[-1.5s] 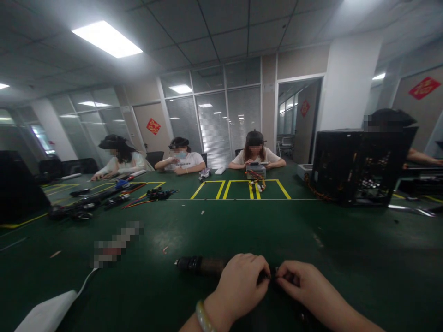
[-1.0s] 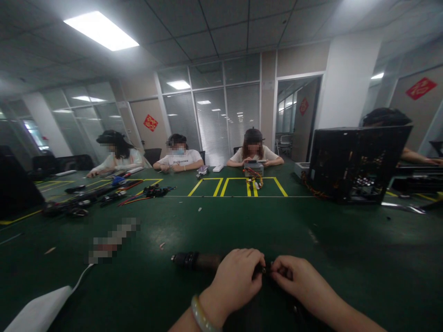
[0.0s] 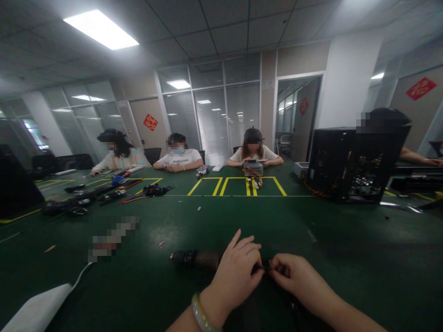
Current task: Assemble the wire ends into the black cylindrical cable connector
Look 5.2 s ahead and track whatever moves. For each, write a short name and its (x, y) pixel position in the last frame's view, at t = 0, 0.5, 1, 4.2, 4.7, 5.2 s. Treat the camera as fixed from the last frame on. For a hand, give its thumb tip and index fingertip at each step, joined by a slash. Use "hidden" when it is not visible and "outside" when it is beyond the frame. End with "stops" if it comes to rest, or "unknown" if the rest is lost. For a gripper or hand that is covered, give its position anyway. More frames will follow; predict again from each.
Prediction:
black cylindrical connector: (215, 261) (215, 259) (213, 260) (417, 268) (215, 257) (217, 253)
black cable with metal end: (269, 269) (269, 268) (264, 269) hidden (289, 303) (279, 266)
left hand: (262, 271)/(262, 268) (261, 272)/(263, 267) (260, 272)/(260, 267) (259, 256)/(262, 245) (254, 247)/(254, 247) (263, 264)/(262, 258)
right hand: (272, 270)/(272, 275) (272, 271)/(272, 275) (268, 269)/(270, 273) (383, 285)/(375, 274) (266, 285)/(253, 259) (275, 263)/(284, 263)

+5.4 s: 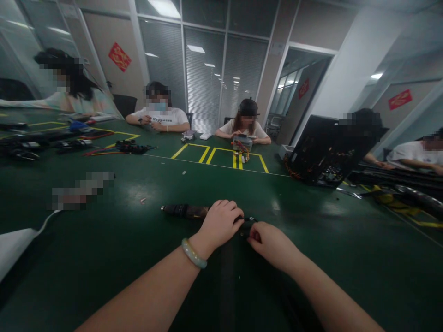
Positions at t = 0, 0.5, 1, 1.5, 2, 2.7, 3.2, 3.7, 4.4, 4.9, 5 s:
black cable with metal end: (249, 235) (253, 230) (248, 232) (249, 226) (248, 230) (251, 232) (247, 251) (248, 233) (248, 229) (246, 231) (245, 230)
left hand: (244, 220)/(242, 218) (238, 208)/(230, 213) (241, 223)/(238, 221) (243, 227)/(241, 227) (243, 227)/(243, 227) (234, 233)/(235, 217) (231, 223)/(232, 209) (236, 232)/(242, 225) stops
right hand: (251, 240)/(255, 241) (254, 234)/(255, 237) (252, 237)/(252, 237) (251, 230)/(252, 231) (251, 233)/(252, 234) (252, 237)/(254, 238) (251, 252)/(252, 254) (252, 237)/(252, 239) (252, 234)/(251, 235) stops

